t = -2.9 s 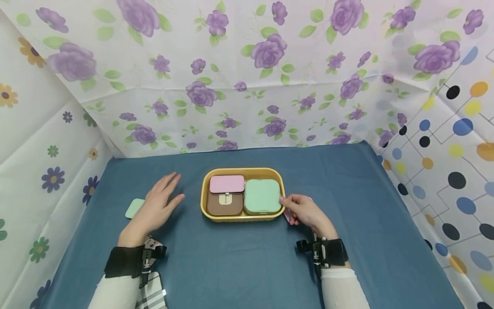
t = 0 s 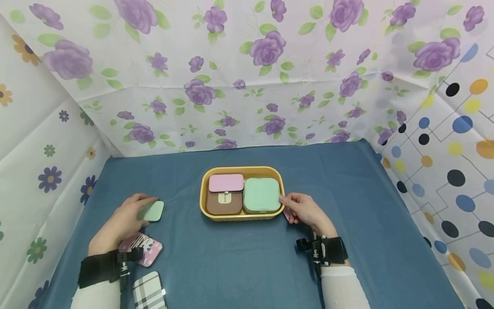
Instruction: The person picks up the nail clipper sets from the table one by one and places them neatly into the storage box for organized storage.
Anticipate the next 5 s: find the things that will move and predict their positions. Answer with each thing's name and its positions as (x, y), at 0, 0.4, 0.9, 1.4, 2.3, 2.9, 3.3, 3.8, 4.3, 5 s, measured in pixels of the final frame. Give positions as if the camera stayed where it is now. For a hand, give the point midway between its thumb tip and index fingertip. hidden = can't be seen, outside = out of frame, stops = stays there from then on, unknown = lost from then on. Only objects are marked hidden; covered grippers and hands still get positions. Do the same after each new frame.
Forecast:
small mint green case: (151, 210) (151, 211) (151, 209) (152, 209) (154, 207) (161, 205) (165, 202) (179, 200) (193, 199) (214, 197)
left hand: (153, 210) (154, 209) (154, 208) (154, 208) (157, 207) (163, 204) (168, 201) (180, 198) (195, 197) (214, 196)

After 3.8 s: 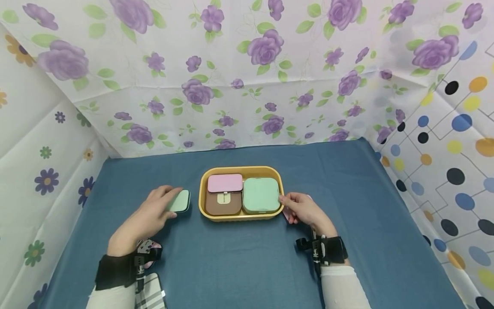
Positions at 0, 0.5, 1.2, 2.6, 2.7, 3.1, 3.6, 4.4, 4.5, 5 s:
small mint green case: (178, 201) (192, 200) (213, 198) (231, 201) stops
left hand: (179, 199) (194, 197) (213, 196) (232, 199) stops

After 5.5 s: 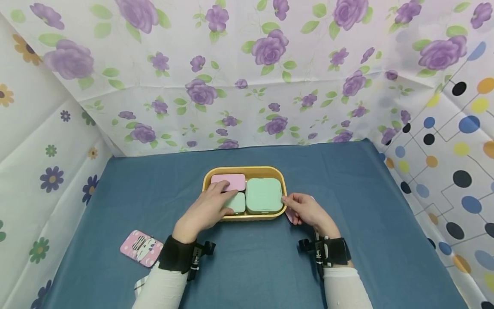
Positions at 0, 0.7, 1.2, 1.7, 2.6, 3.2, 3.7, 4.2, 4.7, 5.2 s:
left hand: (234, 200) (228, 195) (206, 196) (183, 201) (161, 215) (151, 227) (146, 235) (146, 241) (147, 243) (149, 245)

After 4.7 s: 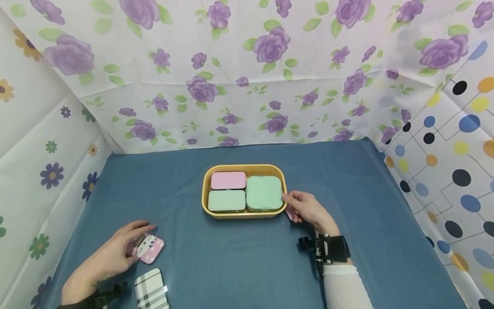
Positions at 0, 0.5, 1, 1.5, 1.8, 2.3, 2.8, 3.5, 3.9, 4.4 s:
pink cartoon case: (145, 247) (148, 248) (150, 247) (152, 245) (153, 241) (153, 236) (158, 232) (169, 218) (179, 211) (197, 203)
left hand: (147, 240) (149, 242) (152, 244) (154, 244) (156, 242) (158, 238) (161, 232) (175, 221) (184, 214) (199, 203)

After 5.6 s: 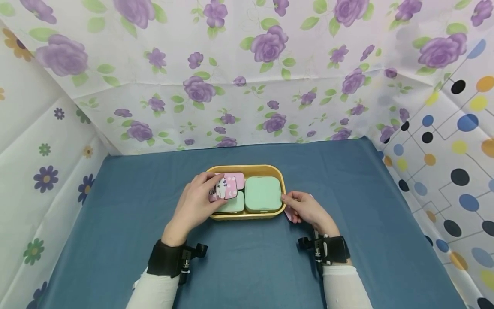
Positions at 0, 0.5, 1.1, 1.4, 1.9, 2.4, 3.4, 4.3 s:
pink cartoon case: (222, 188) (229, 183) (232, 178) (233, 177) (233, 178) (233, 177) (233, 176) (227, 177)
left hand: (223, 187) (229, 183) (232, 177) (233, 176) (232, 176) (232, 175) (231, 176) (221, 185)

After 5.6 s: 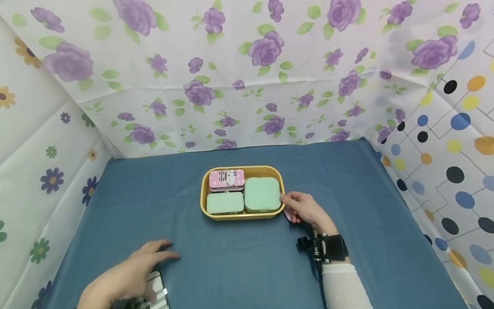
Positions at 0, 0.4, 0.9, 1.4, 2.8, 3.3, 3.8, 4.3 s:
black and white plaid case: (155, 292) (155, 292) (151, 294) (152, 295) (166, 280) (168, 274) (173, 263) (182, 252)
left hand: (171, 273) (168, 283) (160, 286) (154, 285) (170, 279) (174, 274) (180, 263) (187, 252)

